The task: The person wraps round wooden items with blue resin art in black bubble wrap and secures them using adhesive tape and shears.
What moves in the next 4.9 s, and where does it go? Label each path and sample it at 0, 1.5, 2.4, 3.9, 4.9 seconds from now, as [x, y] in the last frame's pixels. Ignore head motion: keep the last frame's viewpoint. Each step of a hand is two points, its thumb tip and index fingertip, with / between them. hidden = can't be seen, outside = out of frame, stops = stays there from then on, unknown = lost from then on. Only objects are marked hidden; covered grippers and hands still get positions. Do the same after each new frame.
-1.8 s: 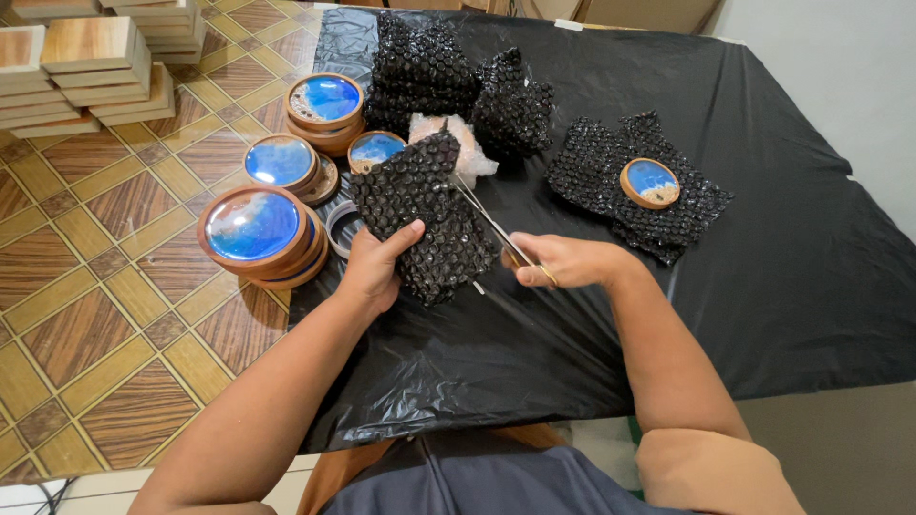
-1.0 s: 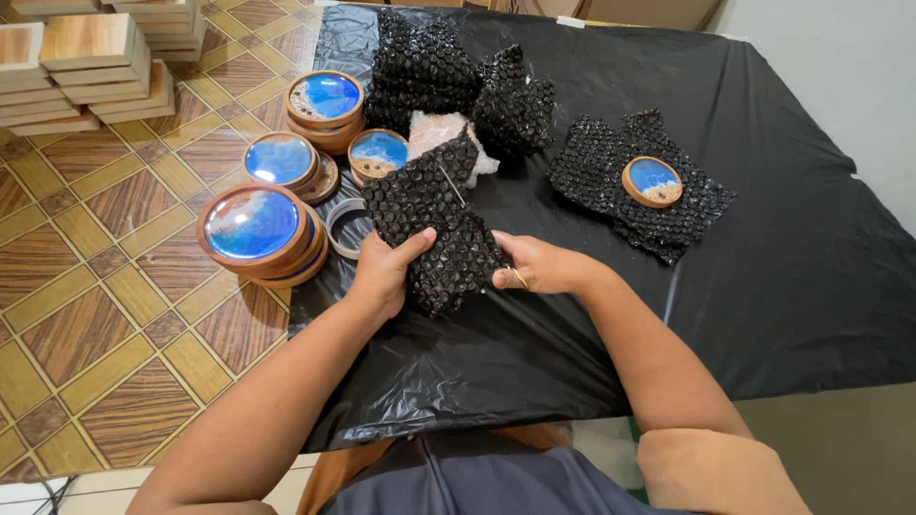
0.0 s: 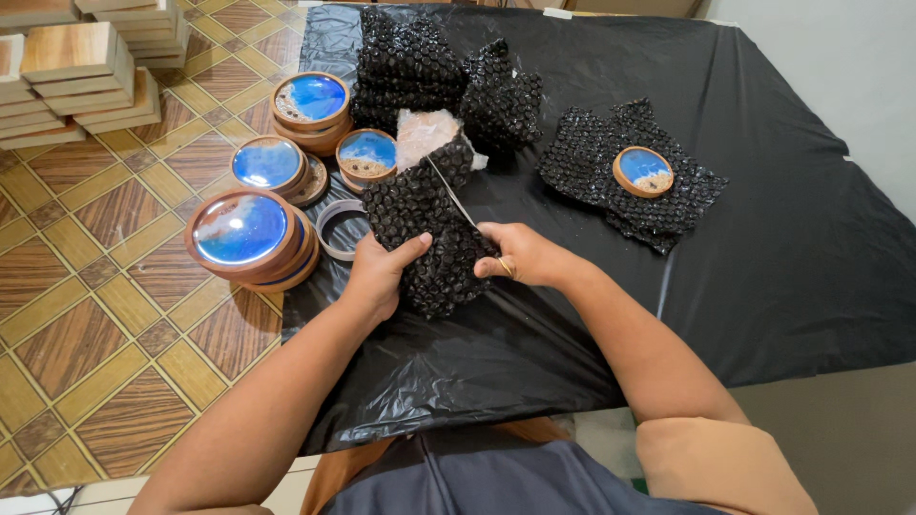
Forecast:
black bubble wrap bundle: [428, 232] [434, 244] [440, 252] [433, 247] [452, 237]
steel shears with gold handles: [467, 216] [484, 212] [487, 213] [537, 225] [535, 217]
left hand: [431, 233]/[416, 219] [439, 238]/[426, 227] [440, 242]/[428, 232] [435, 235]/[421, 226] [429, 242]/[387, 191]
right hand: [467, 273]/[478, 255] [483, 256]/[502, 252] [492, 260]/[496, 253] [550, 257]/[573, 222] [486, 247]/[482, 220]

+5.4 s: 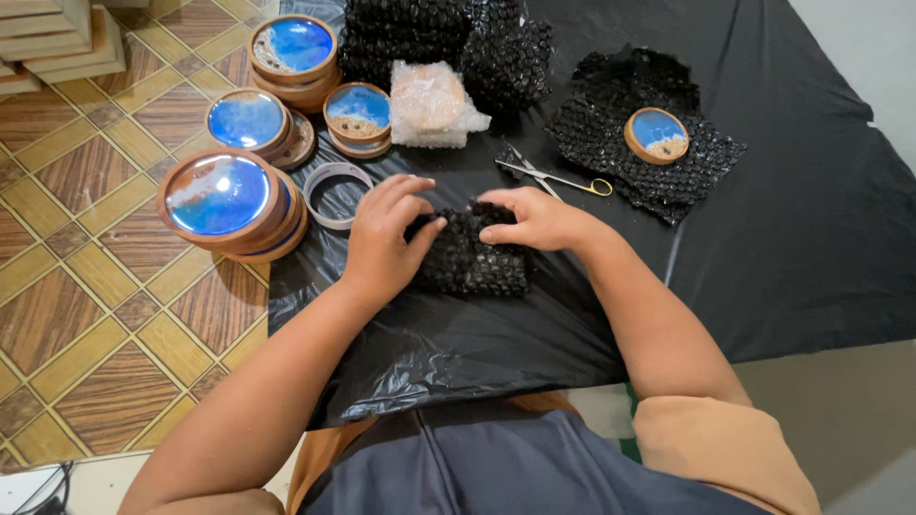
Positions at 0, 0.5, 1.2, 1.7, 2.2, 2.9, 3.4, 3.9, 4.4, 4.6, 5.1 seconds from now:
black bubble wrap bundle: [467, 252] [457, 254] [442, 256] [442, 257] [448, 242] [432, 250] [462, 269] [473, 247] stops
roll of adhesive tape: [339, 195] [339, 195] [339, 195] [339, 195] [339, 195] [337, 185] [427, 195] stops
left hand: [443, 220]/[429, 214] [425, 222]/[416, 218] [423, 222]/[420, 208] [419, 215]/[422, 213] [451, 255]/[444, 261] [362, 204]/[356, 208] [443, 225]/[428, 232] stops
right hand: [479, 236]/[471, 215] [462, 223]/[460, 211] [452, 231]/[450, 225] [447, 244]/[444, 225] [461, 229]/[447, 228] [445, 241]/[436, 228] [447, 241]/[452, 224] [565, 222]/[575, 191] [566, 214]/[574, 199] [561, 214]/[571, 194] [567, 216]/[576, 191]

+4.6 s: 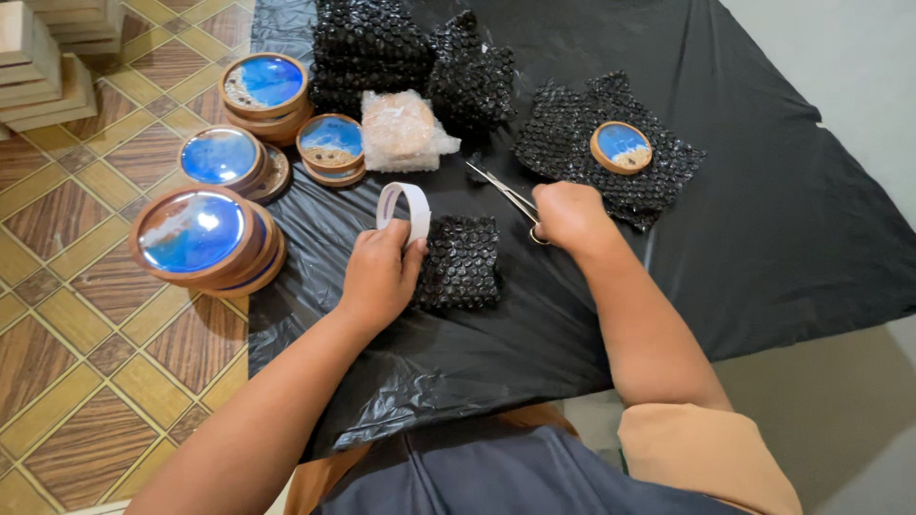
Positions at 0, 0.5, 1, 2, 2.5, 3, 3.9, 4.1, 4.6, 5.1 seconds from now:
steel shears with gold handles: [515, 197] [516, 196] [525, 179] [461, 208] [455, 210] stops
left hand: [420, 243]/[409, 249] [420, 246]/[411, 248] [422, 244]/[411, 249] [404, 231]/[406, 236] stops
right hand: [538, 227]/[546, 208] [543, 229]/[551, 205] [548, 233]/[565, 199] [489, 269]/[493, 205] [487, 261]/[489, 204] [483, 258]/[488, 206] [485, 248]/[497, 210] [486, 248]/[500, 211] [485, 246]/[508, 214] [485, 239]/[510, 217]

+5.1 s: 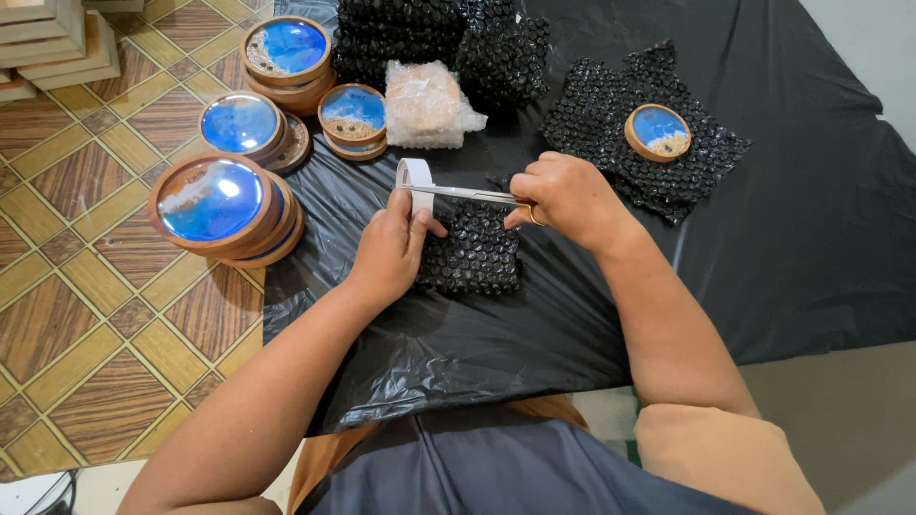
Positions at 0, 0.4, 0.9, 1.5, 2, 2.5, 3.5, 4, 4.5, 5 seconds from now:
black bubble wrap bundle: [468, 250] [468, 250] [468, 250] [422, 257] [421, 260] [421, 261] [422, 262] [451, 266] stops
steel shears with gold handles: [475, 195] [493, 159] [445, 196] [438, 198] [423, 214] [407, 222] [409, 227] [457, 199] [501, 172] [521, 189]
roll of adhesive tape: [415, 189] [414, 189] [397, 182] [363, 187] [339, 190] stops
left hand: [423, 212]/[423, 209] [424, 210]/[423, 212] [406, 203]/[408, 206] [358, 178]/[364, 169] [337, 183]/[355, 158] [347, 173]/[360, 161] [357, 201]/[378, 206] [454, 280]/[465, 243] [437, 269]/[449, 242] [431, 267]/[445, 236]
right hand: [505, 222]/[532, 201] [498, 221]/[528, 194] [437, 255]/[455, 235] [432, 259]/[455, 236] [429, 262]/[454, 240] [432, 263]/[454, 242] [431, 264]/[453, 243] [441, 254]/[458, 235] [523, 231]/[544, 195] [541, 241]/[566, 202]

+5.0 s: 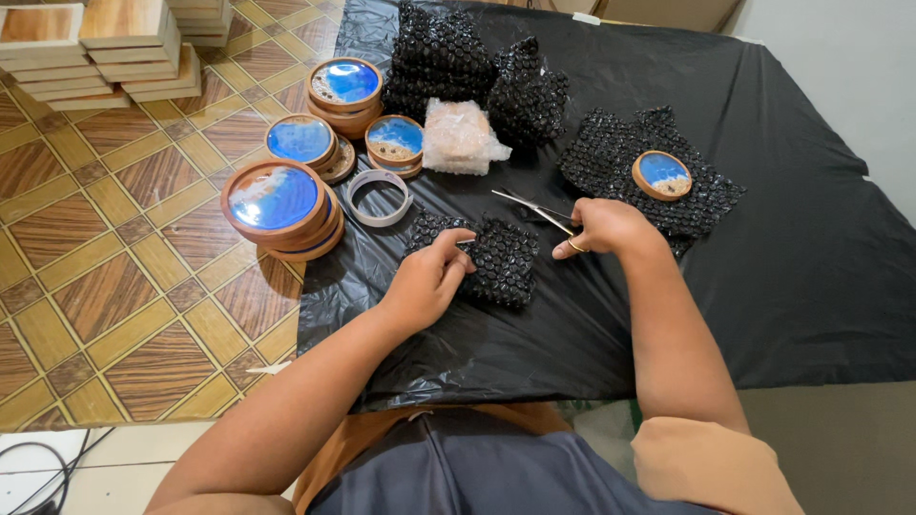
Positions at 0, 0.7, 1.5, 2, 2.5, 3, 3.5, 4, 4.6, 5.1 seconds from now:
small strip of tape: [467, 240] [459, 234] [459, 234] [487, 180] [469, 197] [463, 199] [464, 192] [465, 183] stops
left hand: [460, 265]/[474, 239] [454, 255]/[468, 230] [454, 257]/[468, 222] [448, 252]/[463, 219] [454, 262]/[457, 248] [453, 270]/[464, 241] [457, 276]/[454, 210] [455, 252]/[459, 233] [455, 241]/[448, 212] [457, 239]/[457, 244]
right hand: [555, 259]/[579, 228] [515, 206]/[516, 199] [470, 230]/[470, 229] [500, 216]/[495, 188] [487, 239]/[476, 203] [476, 232]/[465, 204] [476, 234]/[465, 203] [479, 225]/[472, 192] [473, 223]/[463, 191] [475, 231]/[466, 186]

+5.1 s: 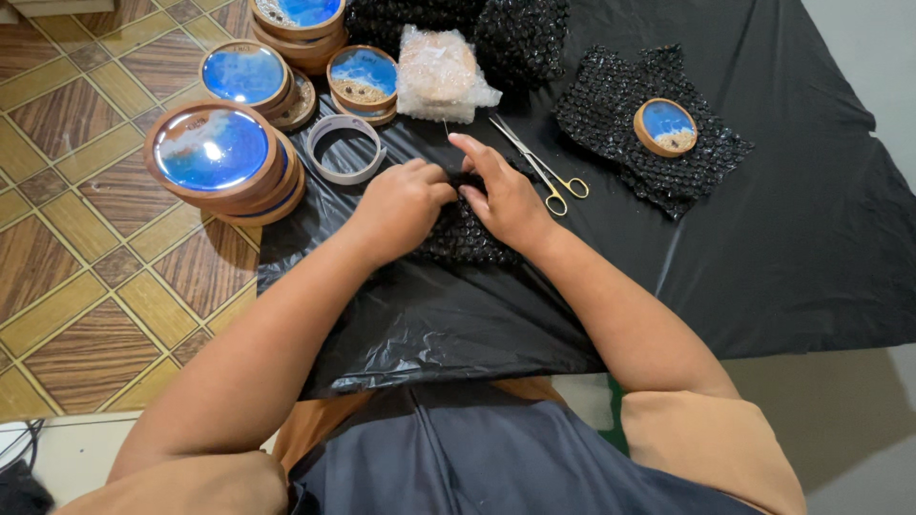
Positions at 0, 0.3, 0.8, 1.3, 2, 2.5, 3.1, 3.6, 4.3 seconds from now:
black bubble wrap bundle: [458, 229] [460, 227] [449, 231] [452, 232] [463, 229] [461, 225] [458, 228] [455, 228] [465, 178]
small strip of tape: [447, 129] [461, 164] [449, 205] [454, 209] [453, 209] [453, 212] [451, 212] [451, 213] hidden
left hand: [443, 200]/[443, 206] [430, 193]/[441, 199] [444, 200]/[445, 199] [451, 211]/[445, 198] [450, 203]/[454, 180] [435, 190]/[437, 171] [434, 193]/[434, 183] [433, 188]/[433, 182] [451, 183]/[451, 170]
right hand: [464, 189]/[454, 137] [478, 178]/[470, 164] [471, 197]/[459, 202] [459, 203]/[467, 205] [471, 195]/[468, 187] [468, 201]/[469, 159] [467, 198]/[468, 183] [466, 203]/[470, 181] [493, 188]/[480, 173]

